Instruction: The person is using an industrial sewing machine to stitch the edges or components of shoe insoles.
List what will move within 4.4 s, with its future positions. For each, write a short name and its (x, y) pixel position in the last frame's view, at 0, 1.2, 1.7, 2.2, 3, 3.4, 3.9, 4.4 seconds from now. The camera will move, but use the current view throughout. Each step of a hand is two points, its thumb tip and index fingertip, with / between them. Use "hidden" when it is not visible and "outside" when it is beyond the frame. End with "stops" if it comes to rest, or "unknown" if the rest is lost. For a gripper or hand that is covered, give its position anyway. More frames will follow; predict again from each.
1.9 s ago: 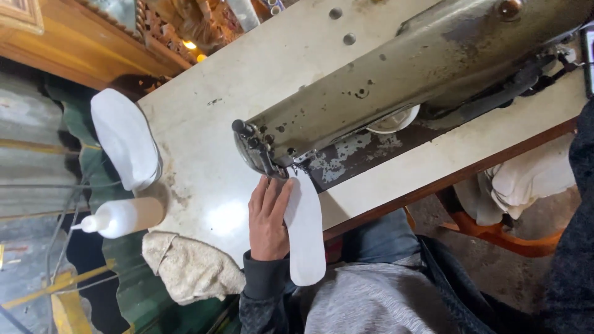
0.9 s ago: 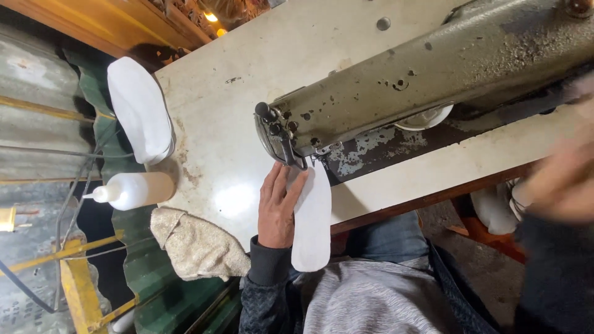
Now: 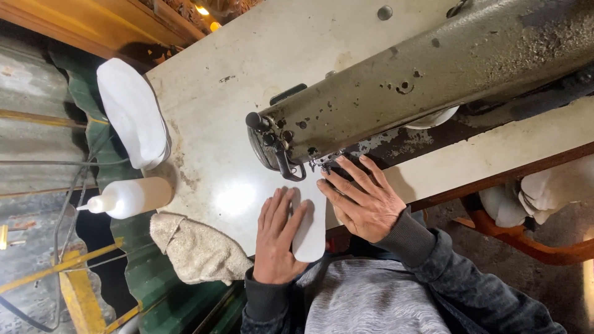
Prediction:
white shoe insole: (305, 198) (302, 182) (299, 178) (295, 163) (287, 151) (285, 145) (279, 137) (277, 129)
left hand: (322, 246)/(304, 202) (324, 236)/(308, 202) (325, 228)/(306, 194) (318, 220)/(303, 189) (312, 206)/(300, 180) (311, 199)/(296, 175) (308, 190)/(292, 168) (304, 180)/(288, 152)
right hand: (336, 203)/(318, 181) (322, 199)/(317, 174) (322, 197)/(317, 172) (320, 195)/(314, 168) (320, 195)/(313, 169) (321, 195)/(315, 171) (319, 197)/(315, 171) (315, 201)/(314, 169)

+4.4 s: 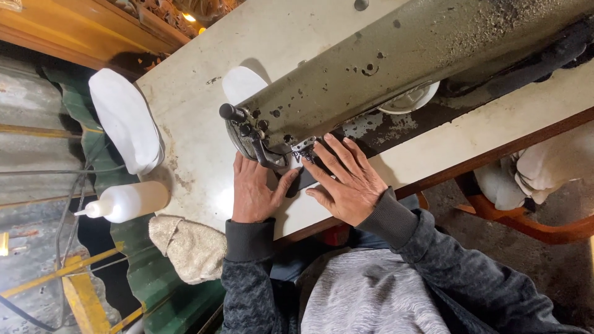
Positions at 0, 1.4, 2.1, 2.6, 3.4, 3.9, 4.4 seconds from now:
white shoe insole: (265, 123) (243, 170) (277, 203) (310, 199) (305, 187) (300, 175) (293, 167)
left hand: (295, 173)/(278, 146) (291, 177)/(276, 165) (296, 196)/(290, 176) (331, 237)/(314, 210) (336, 232)/(313, 207) (327, 223)/(307, 200) (315, 215)/(298, 191)
right hand: (306, 191)/(303, 160) (302, 189)/(301, 160) (305, 185)/(301, 158) (317, 179)/(306, 164) (322, 177)/(310, 163) stops

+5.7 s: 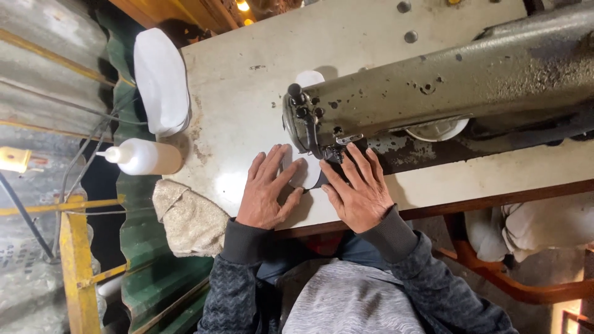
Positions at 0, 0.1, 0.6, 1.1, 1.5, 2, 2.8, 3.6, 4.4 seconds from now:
white shoe insole: (304, 132) (302, 131) (296, 126) (290, 122) (282, 121) (269, 133) (263, 165) (287, 185) (305, 190)
left hand: (303, 190)/(302, 163) (304, 189)/(303, 161) (307, 183)/(303, 157) (309, 175)/(302, 151) (309, 172)/(301, 149) (308, 171)/(302, 153) (305, 172)/(298, 156) (298, 202)/(291, 182) (311, 246)/(304, 223)
right hand: (322, 184)/(322, 163) (322, 186)/(322, 164) (322, 188)/(320, 164) (321, 187)/(320, 165) (322, 184)/(321, 163) (322, 182)/(321, 162) (323, 180)/(321, 163) (325, 179)/(322, 162) (334, 176)/(329, 163)

